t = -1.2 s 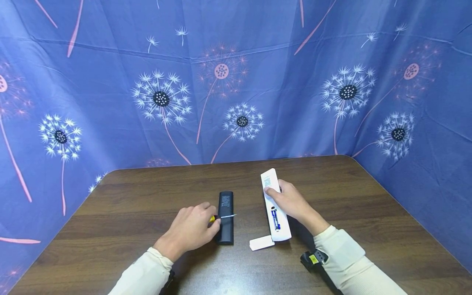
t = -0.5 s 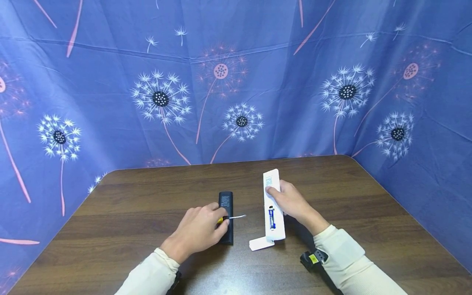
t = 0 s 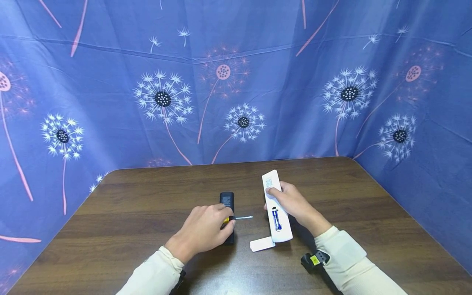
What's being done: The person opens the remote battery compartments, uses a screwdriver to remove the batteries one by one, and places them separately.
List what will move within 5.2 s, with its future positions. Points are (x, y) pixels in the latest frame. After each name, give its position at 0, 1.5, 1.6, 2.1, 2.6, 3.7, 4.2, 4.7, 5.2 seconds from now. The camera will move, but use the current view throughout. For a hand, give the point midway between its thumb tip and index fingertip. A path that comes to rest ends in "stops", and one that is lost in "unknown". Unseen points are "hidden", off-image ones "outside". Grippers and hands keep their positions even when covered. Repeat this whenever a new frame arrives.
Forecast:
yellow-handled screwdriver: (233, 218) (248, 225) (250, 226) (255, 227) (263, 227) (266, 232) (266, 230) stops
left hand: (236, 224) (252, 229) (254, 230) (259, 230) (266, 231) (268, 239) stops

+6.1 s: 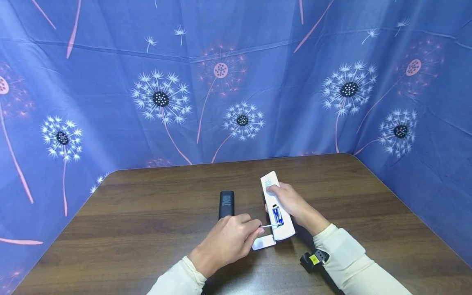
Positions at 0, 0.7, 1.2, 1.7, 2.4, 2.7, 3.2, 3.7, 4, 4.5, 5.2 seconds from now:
blue and white battery: (277, 217) (277, 217) (276, 217) (276, 217) (276, 217) (277, 218) (274, 227) hidden hidden hidden hidden

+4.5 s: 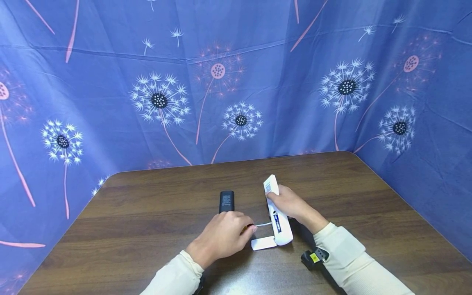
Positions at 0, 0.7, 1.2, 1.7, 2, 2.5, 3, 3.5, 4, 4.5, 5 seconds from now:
yellow-handled screwdriver: (254, 226) (252, 225) (252, 223) (251, 223) (251, 221) (253, 223) (253, 222) (252, 220) stops
left hand: (259, 231) (257, 229) (258, 227) (258, 226) (258, 225) (259, 226) (259, 224) (258, 223) stops

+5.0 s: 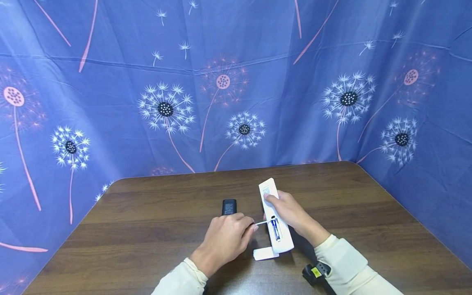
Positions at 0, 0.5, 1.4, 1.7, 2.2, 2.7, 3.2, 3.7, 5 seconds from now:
left hand: (259, 228) (257, 230) (257, 234) stops

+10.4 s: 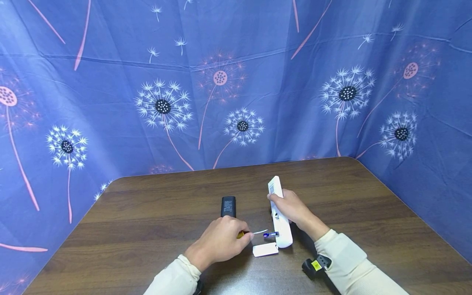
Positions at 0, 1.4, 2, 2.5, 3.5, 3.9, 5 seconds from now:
yellow-handled screwdriver: (250, 234) (249, 233) (245, 233) (244, 229) (238, 221) (232, 218) (212, 216)
blue and white battery: (271, 234) (246, 243) stops
left hand: (255, 238) (255, 238) (252, 237) (251, 233) (242, 225) (238, 223) (220, 217)

